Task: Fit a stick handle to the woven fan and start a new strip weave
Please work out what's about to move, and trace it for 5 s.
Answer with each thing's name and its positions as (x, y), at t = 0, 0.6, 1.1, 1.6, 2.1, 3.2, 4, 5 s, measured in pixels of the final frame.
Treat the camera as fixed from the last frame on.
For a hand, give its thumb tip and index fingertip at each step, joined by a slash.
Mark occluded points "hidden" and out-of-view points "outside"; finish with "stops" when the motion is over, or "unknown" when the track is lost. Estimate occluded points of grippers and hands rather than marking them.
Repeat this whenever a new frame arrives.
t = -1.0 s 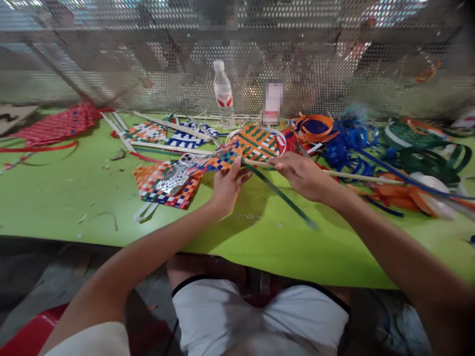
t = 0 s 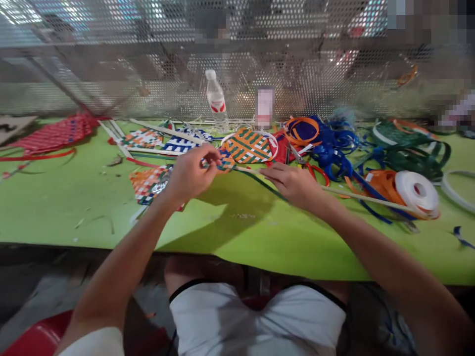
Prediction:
multicolored checkered woven fan: (212, 162) (223, 202) (226, 202) (224, 203) stops
long flat bamboo stick: (319, 189) (336, 179) (314, 173) (322, 175) (324, 176) (316, 178) (324, 175) (322, 170)
left hand: (243, 191)/(246, 174) (247, 197)/(247, 185) (248, 182)/(253, 183) (250, 192)/(253, 193) (251, 191)/(254, 195) (251, 192)/(255, 194) (253, 189)/(256, 194) (250, 192)/(256, 198)
right hand: (270, 178)/(257, 173) (291, 191)/(282, 194) (296, 187)/(291, 167) (293, 186)/(291, 177) (286, 190)/(284, 192) (268, 233)/(258, 226) (288, 187)/(291, 189) (288, 186)/(287, 189)

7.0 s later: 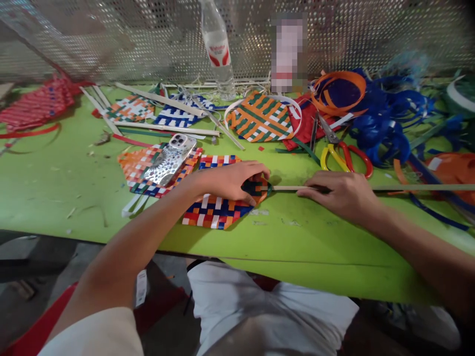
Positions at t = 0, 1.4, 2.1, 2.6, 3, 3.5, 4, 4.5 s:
multicolored checkered woven fan: (223, 194) (229, 192) (237, 195) (238, 195) (237, 196) (235, 205) stops
long flat bamboo stick: hidden (378, 178) (379, 173) (375, 174) (376, 173) (375, 168) stops
left hand: (258, 202)/(267, 183) (264, 202)/(269, 182) (261, 198)/(265, 182) (253, 182)/(264, 190) (252, 180)/(266, 189) (249, 186)/(265, 196) stops

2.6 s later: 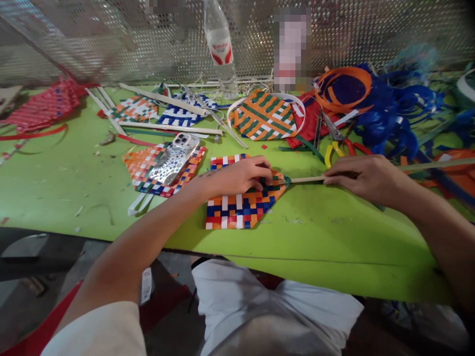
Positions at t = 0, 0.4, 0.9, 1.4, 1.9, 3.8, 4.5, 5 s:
multicolored checkered woven fan: (241, 194) (241, 194) (238, 203) (239, 206) (238, 206) (240, 201) stops
long flat bamboo stick: (382, 171) (383, 170) (382, 165) (383, 165) (380, 164) (384, 174) (383, 174) (382, 183)
right hand: (326, 177)/(322, 180) (326, 176)/(322, 179) (327, 176)/(319, 182) (327, 177)/(317, 183) (327, 177)/(316, 183) (316, 184)/(312, 188) (315, 183)/(314, 189) (313, 186)/(314, 195)

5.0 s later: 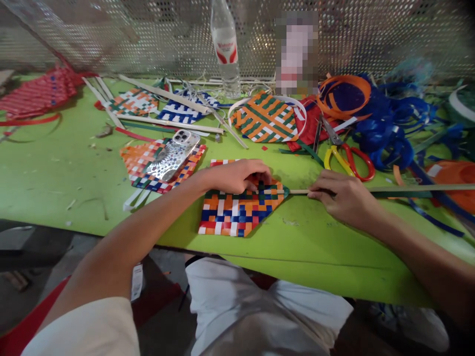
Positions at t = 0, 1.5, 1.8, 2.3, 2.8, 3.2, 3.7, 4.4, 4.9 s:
multicolored checkered woven fan: (237, 200) (248, 201) (248, 200) (247, 200) (246, 201) (253, 195) stops
long flat bamboo stick: (377, 190) (373, 176) (374, 173) (374, 178) (373, 188) (376, 183) (367, 185) (361, 181) (362, 181)
left hand: (254, 185)/(268, 186) (253, 187)/(262, 197) (252, 187)/(262, 197) (253, 189)/(259, 197) (255, 191)/(258, 196) (253, 196)/(270, 179) (254, 194)/(271, 180) stops
right hand: (311, 189)/(311, 198) (321, 183)/(315, 191) (320, 184)/(311, 190) (311, 187)/(311, 192) (307, 191)/(309, 197) (312, 186)/(311, 191) stops

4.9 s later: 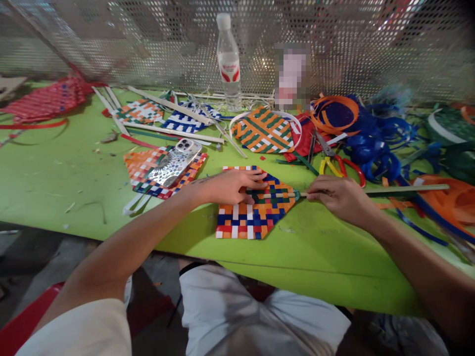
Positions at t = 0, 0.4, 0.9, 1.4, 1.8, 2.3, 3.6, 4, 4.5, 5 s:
multicolored checkered woven fan: (252, 202) (253, 202) (254, 202) (259, 204) (260, 204) (259, 204) (259, 204) (259, 203) (257, 202) (257, 187)
long flat bamboo stick: (352, 192) (351, 191) (349, 192) (346, 184) (347, 184) (351, 182) (356, 183) (354, 192) stops
left hand: (253, 200)/(271, 189) (255, 203)/(271, 188) (254, 205)/(271, 188) (254, 204)/(258, 201) (253, 197)/(262, 203) (253, 193)/(261, 199) (252, 192)/(257, 199) (250, 192)/(257, 200) (249, 192)/(254, 199) (250, 198)/(260, 173)
right hand: (307, 193)/(307, 199) (309, 192)/(309, 198) (304, 192)/(302, 200) (308, 187)/(305, 192) (309, 187)/(306, 193) (309, 186)/(306, 190) (310, 188)/(306, 190) (334, 190)/(332, 193) (335, 189)/(333, 195) (329, 187)/(329, 189)

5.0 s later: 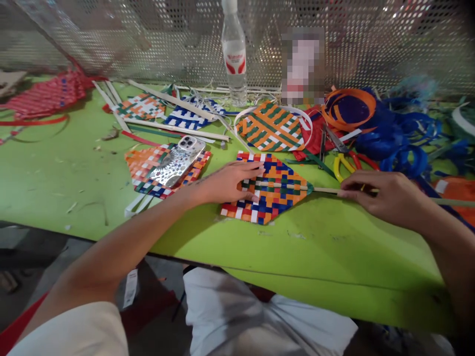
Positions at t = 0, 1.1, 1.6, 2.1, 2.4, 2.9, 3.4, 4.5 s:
multicolored checkered woven fan: (263, 188) (262, 188) (262, 188) (272, 197) (286, 209) stops
long flat bamboo stick: (367, 195) (366, 196) (359, 191) (370, 190) (369, 176) (361, 174) (359, 174) (358, 176)
left hand: (257, 199)/(267, 172) (258, 204)/(265, 173) (258, 203)/(265, 174) (265, 213)/(271, 180) (263, 208)/(268, 202) (263, 210)/(270, 206) (257, 207)/(269, 208) (262, 206)/(265, 214)
right hand: (343, 189)/(342, 191) (339, 190)/(334, 193) (340, 185)/(331, 190) (348, 187)/(345, 190) (359, 178)/(351, 182) (352, 176)/(344, 179) (352, 176)/(344, 180) (347, 177)/(342, 183)

